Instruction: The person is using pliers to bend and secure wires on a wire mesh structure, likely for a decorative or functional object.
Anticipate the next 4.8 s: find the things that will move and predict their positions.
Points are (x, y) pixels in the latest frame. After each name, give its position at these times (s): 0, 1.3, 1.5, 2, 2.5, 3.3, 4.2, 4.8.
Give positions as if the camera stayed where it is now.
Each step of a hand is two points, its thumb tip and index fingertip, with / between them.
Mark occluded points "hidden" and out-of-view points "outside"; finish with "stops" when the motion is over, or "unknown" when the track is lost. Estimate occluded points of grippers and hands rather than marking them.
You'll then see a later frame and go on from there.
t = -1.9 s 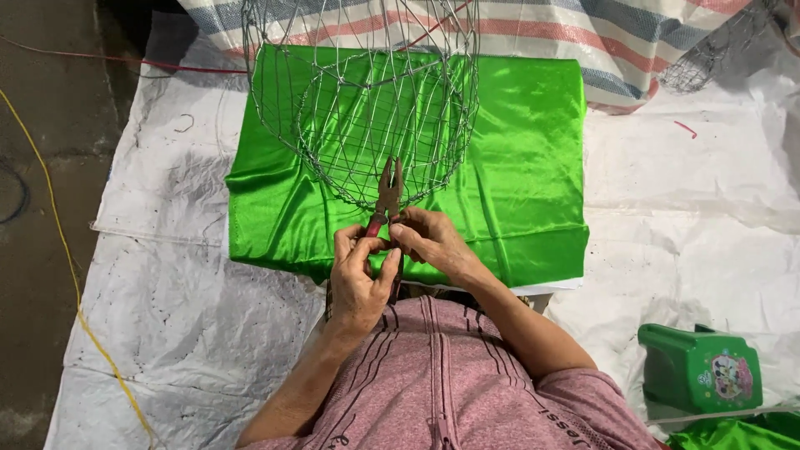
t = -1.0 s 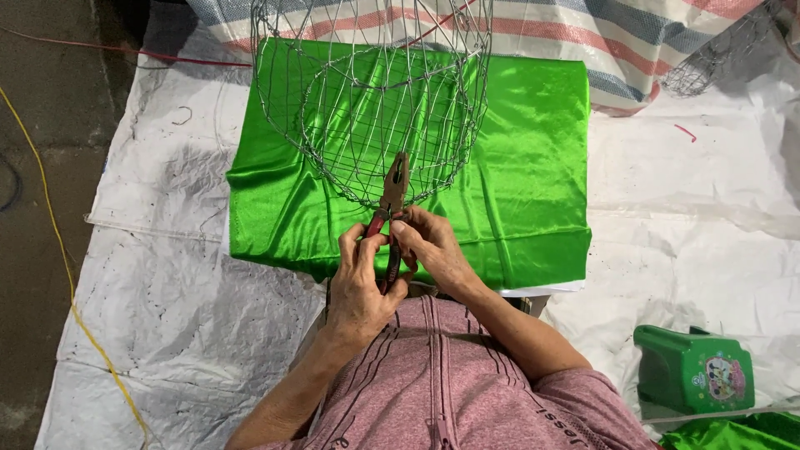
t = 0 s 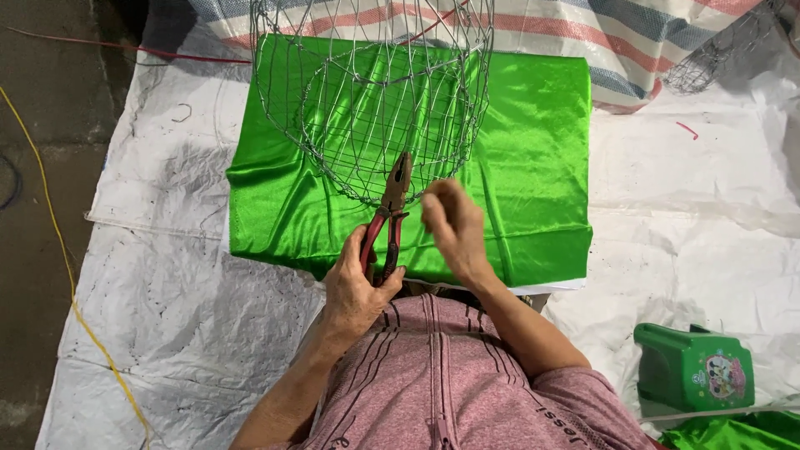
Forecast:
red and black handled pliers: (392, 204) (392, 202) (390, 202) (391, 204) (399, 211) (399, 203) (424, 190) (443, 195)
left hand: (402, 265)/(370, 222) (393, 259)/(357, 218) (398, 261)/(360, 220) (401, 266)/(368, 221) (389, 261)/(374, 231) (364, 247)/(377, 235) (378, 234)/(392, 232) (396, 169)/(366, 138)
right hand: (425, 195)/(423, 199) (452, 94)/(495, 43) (450, 93)/(494, 41) (461, 158)/(472, 146) (391, 253)/(393, 256) (410, 250)/(403, 259) (410, 237)/(421, 246) (483, 234)/(434, 224)

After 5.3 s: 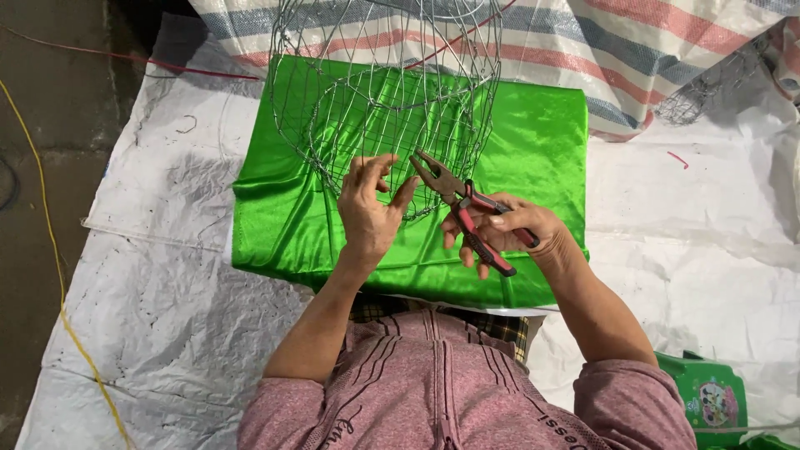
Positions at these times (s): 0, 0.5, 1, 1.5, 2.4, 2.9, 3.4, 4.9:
red and black handled pliers: (455, 193) (454, 191) (455, 191) (440, 198) (430, 221) (403, 221) (380, 205) (404, 206)
wire mesh frame: (385, 106) (386, 103) (387, 102) (393, 101) (393, 101) (393, 101) (393, 101) (399, 97)
left hand: (422, 178)/(395, 158) (415, 177)/(408, 180) (415, 174)/(407, 178) (417, 185)/(404, 167) (434, 295)/(426, 299) (395, 269)/(403, 261) (369, 261)/(376, 245) (364, 248)/(382, 253)
right hand: (496, 219)/(449, 220) (488, 213)/(453, 219) (484, 218)/(458, 218) (463, 239)/(428, 221) (411, 253)/(402, 256) (485, 225)/(461, 184) (505, 131)/(516, 94) (486, 124)/(490, 94)

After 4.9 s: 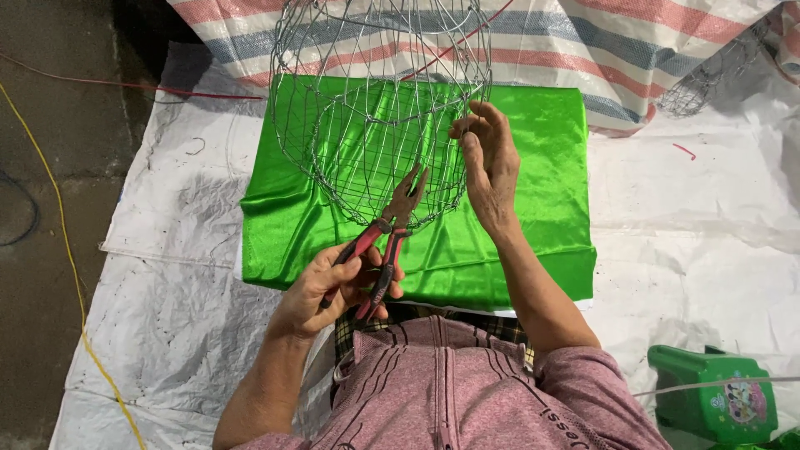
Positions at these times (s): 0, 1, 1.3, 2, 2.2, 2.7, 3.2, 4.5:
red and black handled pliers: (395, 216) (388, 209) (388, 211) (396, 201) (395, 195) (387, 191) (390, 191) (430, 225)
left hand: (357, 259)/(376, 263) (350, 248)/(367, 254) (357, 252)/(370, 258) (361, 243)/(377, 250) (355, 234)/(373, 243) (351, 226)/(360, 240) (362, 235)/(368, 241) (396, 265)/(424, 284)
right hand: (468, 133)/(470, 103) (468, 134)/(470, 106) (471, 134)/(471, 107) (471, 136)/(471, 109) (469, 135)/(470, 108) (469, 136)/(471, 109) (471, 135)/(471, 108) (428, 241)/(411, 246)

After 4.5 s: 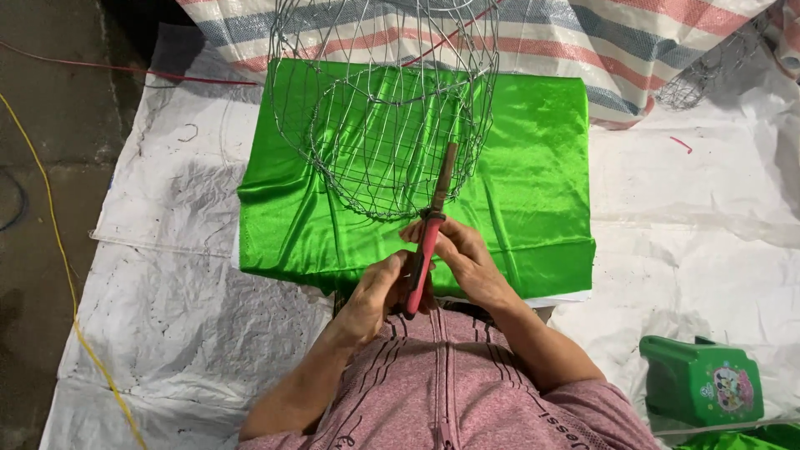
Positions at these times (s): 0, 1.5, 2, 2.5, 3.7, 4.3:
red and black handled pliers: (434, 214) (512, 192) (484, 201) (481, 187) (487, 155) (485, 145)
left hand: (398, 254)/(426, 274) (434, 208)/(404, 168) (422, 197)/(410, 168) (424, 199)/(417, 175) (413, 168)/(418, 169) (413, 167)/(416, 164)
right hand: (431, 231)/(414, 236) (504, 235)/(511, 236) (489, 237)/(489, 225) (485, 221)/(487, 207) (506, 190)/(507, 172) (505, 168)/(508, 158)

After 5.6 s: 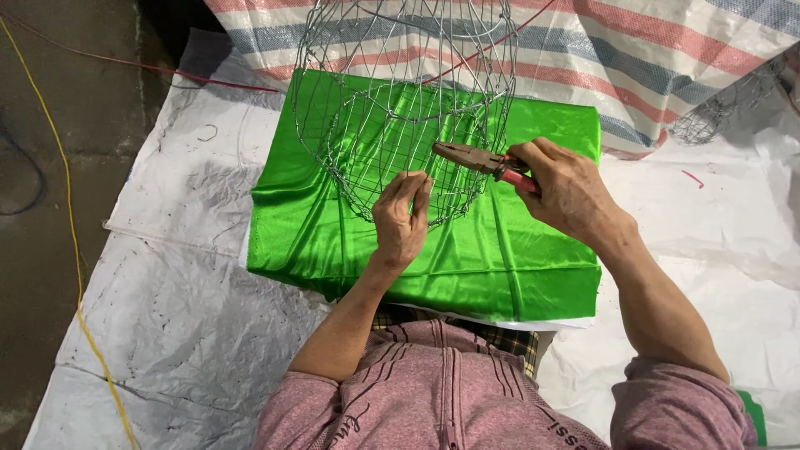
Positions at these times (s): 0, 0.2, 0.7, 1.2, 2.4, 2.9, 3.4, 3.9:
red and black handled pliers: (494, 164) (492, 165) (492, 167) (493, 164) (489, 162) (487, 167) (489, 192) (466, 230)
left hand: (430, 182)/(432, 177) (430, 182)/(430, 176) (429, 182)/(430, 175) (429, 182)/(430, 175) (428, 182)/(431, 175) (427, 181)/(429, 174) (423, 189)/(432, 173) (405, 198)/(412, 183)
right hand: (522, 181)/(513, 153) (513, 178)/(510, 159) (516, 186)/(504, 148) (529, 184)/(509, 145) (506, 170)/(509, 154) (506, 185)/(503, 148) (494, 219)/(499, 230) (457, 265)/(457, 267)

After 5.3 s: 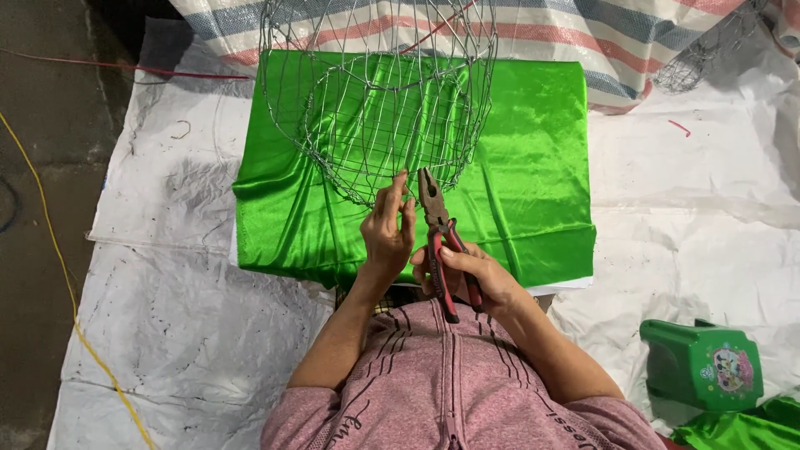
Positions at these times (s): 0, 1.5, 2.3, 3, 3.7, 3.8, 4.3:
red and black handled pliers: (438, 219) (432, 209) (435, 210) (435, 207) (437, 208) (436, 207) (442, 194)
left hand: (410, 197)/(406, 172) (414, 195)/(418, 169) (409, 193)/(418, 175) (410, 191)/(414, 186) (416, 191)/(416, 189) (417, 191)/(418, 189) (417, 195)/(424, 175)
right hand: (443, 250)/(423, 255) (422, 240)/(412, 242) (435, 238)/(413, 241) (436, 238)/(420, 237) (436, 240)/(428, 245) (436, 239)/(428, 244) (445, 230)/(435, 225)

